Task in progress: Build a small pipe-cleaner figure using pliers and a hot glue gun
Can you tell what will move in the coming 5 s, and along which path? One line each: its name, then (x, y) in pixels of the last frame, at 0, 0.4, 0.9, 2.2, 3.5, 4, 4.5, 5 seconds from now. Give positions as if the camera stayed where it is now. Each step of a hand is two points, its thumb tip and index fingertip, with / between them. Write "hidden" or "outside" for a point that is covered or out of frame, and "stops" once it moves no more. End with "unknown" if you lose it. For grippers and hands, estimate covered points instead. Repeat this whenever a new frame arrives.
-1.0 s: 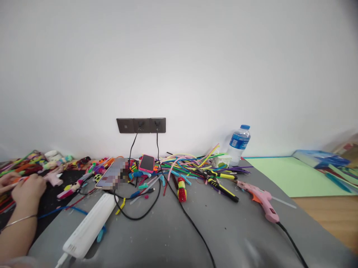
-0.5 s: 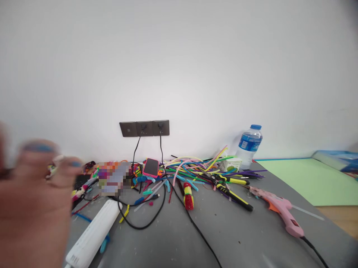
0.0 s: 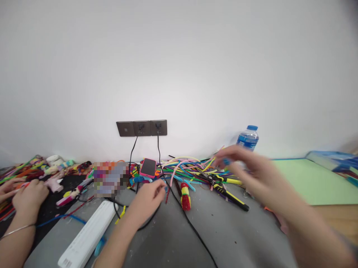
red and yellow pipe-cleaner figure: (185, 197) (185, 197) (185, 197) (188, 191) (180, 172) (202, 197) (207, 202) (193, 187)
left hand: (164, 187)/(166, 192) (179, 180)/(176, 189) (173, 180)/(172, 189) (182, 199)/(181, 188) (183, 175)/(182, 175) (191, 199)/(197, 195) (196, 206)/(200, 203) (190, 195)/(192, 188)

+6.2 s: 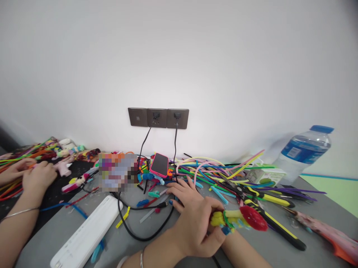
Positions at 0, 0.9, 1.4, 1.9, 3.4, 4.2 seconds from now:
red and yellow pipe-cleaner figure: (238, 219) (217, 193) (212, 203) stops
light pink pipe cleaner: (200, 167) (206, 162) (209, 162) (208, 163) (206, 164) (205, 165)
left hand: (223, 229)/(225, 215) (207, 199)/(211, 196) (204, 195)/(205, 188) (199, 181)/(198, 181) (202, 180)/(199, 180) (200, 178)/(196, 181)
right hand: (174, 200)/(165, 195) (228, 157)/(227, 151) (220, 164)/(218, 164) (203, 174)/(200, 175) (201, 175)/(199, 178) (200, 177)/(202, 181)

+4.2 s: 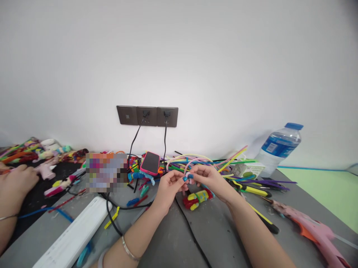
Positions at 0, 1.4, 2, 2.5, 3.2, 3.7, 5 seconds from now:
left hand: (188, 175)/(185, 178) (183, 178)/(187, 177) (183, 177)/(186, 178) (184, 178)/(187, 179) (188, 182)/(188, 181) (186, 183)/(187, 182) (185, 182)/(186, 185)
right hand: (188, 174)/(190, 178) (188, 176)/(189, 179) (187, 176)/(188, 177) (189, 176)/(188, 178) (190, 174)/(188, 176) (190, 174)/(188, 175) (188, 175)/(187, 169)

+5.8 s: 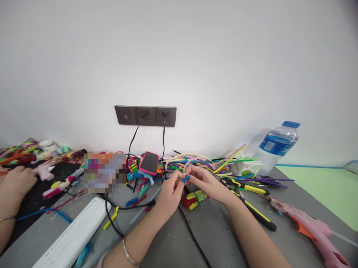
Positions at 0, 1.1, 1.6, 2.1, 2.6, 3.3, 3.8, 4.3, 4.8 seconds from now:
light pink pipe cleaner: (189, 162) (188, 163) (189, 163) (189, 162) (189, 162) (190, 164) (189, 162) (187, 162) (181, 166)
yellow and black pliers: (246, 194) (246, 194) (246, 194) (246, 194) (246, 194) (246, 194) (238, 191) (246, 179) hidden
left hand: (184, 179)/(184, 185) (184, 176)/(182, 185) (185, 177)/(184, 186) (190, 183)/(187, 183) (190, 178)/(187, 181) (190, 177)/(190, 181) (188, 175)/(188, 179) (189, 175)/(189, 181) (182, 171)/(183, 173)
right hand: (185, 175)/(187, 180) (184, 176)/(186, 181) (188, 175)/(190, 182) (186, 175)/(189, 179) (185, 173)/(188, 178) (191, 168)/(189, 171) (232, 198)/(229, 180) (246, 188)/(245, 177) (193, 162)/(185, 146)

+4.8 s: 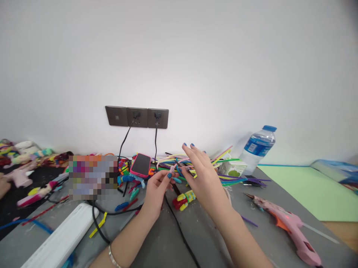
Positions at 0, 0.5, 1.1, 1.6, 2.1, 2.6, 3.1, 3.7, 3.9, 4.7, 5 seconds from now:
light pink pipe cleaner: (173, 167) (176, 168) (181, 177) stops
left hand: (173, 172)/(175, 174) (177, 175)/(179, 177) (179, 181)/(182, 181) stops
right hand: (184, 163)/(176, 147) (185, 164)/(178, 146) (243, 141)/(206, 129) (251, 140)/(213, 131) (253, 142)/(215, 133) (207, 165)/(204, 149) (206, 164)/(207, 150) (196, 160)/(201, 153) (197, 162)/(200, 152) (211, 175)/(209, 155) (214, 176)/(215, 156)

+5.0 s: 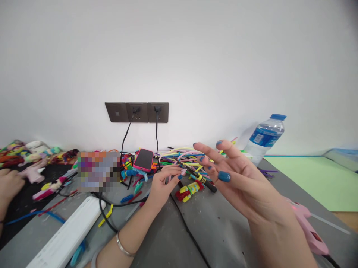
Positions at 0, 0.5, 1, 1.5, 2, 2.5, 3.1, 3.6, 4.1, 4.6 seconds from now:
right hand: (214, 168)/(215, 149) (205, 169)/(211, 152) (205, 171)/(212, 150) (204, 170)/(208, 148) (206, 169)/(205, 148) (205, 166)/(207, 148) (216, 179)/(219, 154) (217, 187)/(211, 157) (217, 191)/(217, 157) (219, 191)/(214, 155)

